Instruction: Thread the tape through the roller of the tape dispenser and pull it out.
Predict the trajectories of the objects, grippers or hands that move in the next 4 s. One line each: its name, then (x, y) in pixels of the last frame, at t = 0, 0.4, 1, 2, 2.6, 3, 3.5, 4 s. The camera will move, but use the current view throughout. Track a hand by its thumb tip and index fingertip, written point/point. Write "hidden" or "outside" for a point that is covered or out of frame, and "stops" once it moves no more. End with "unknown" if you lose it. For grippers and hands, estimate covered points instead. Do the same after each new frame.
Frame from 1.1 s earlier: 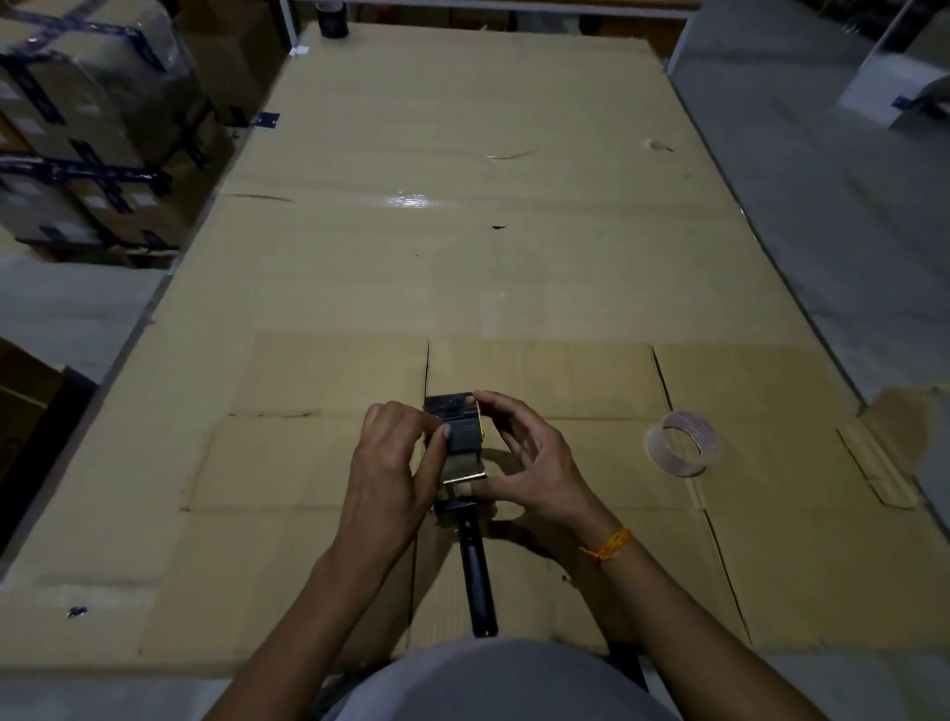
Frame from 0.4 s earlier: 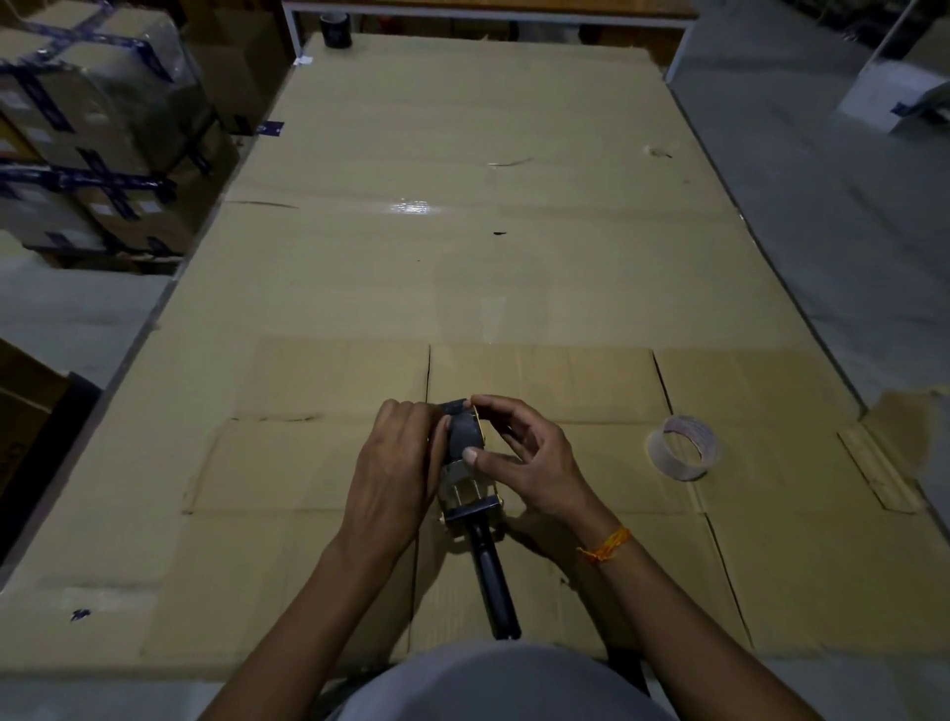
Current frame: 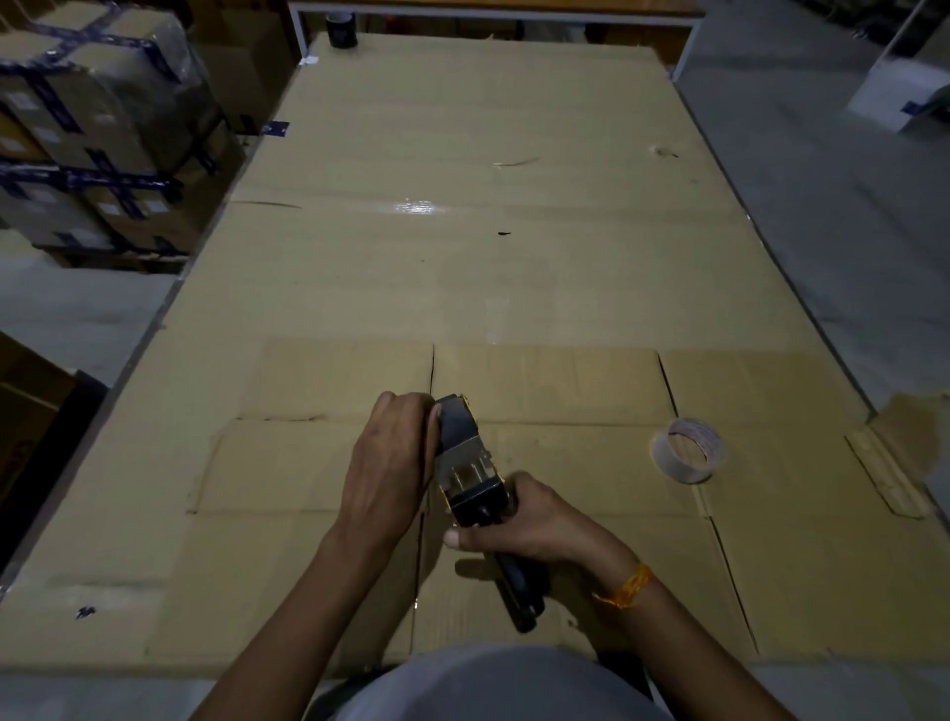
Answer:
yellow and black tape dispenser: (475, 483) (474, 479) (464, 472) (467, 463) (485, 444) (500, 438) (497, 442) (500, 448)
left hand: (431, 414)/(426, 419) (412, 391)/(412, 399) (397, 408)/(404, 411) (361, 404)/(372, 421) (435, 420)/(432, 439) (417, 418)/(443, 413) (412, 424)/(454, 431) (420, 416)/(450, 422)
right hand: (446, 543)/(472, 506) (480, 534)/(485, 542) (467, 495)/(484, 530) (471, 478)/(487, 509) (462, 488)/(464, 496) (482, 497)/(506, 492) (492, 504)/(515, 493) (482, 492)/(505, 492)

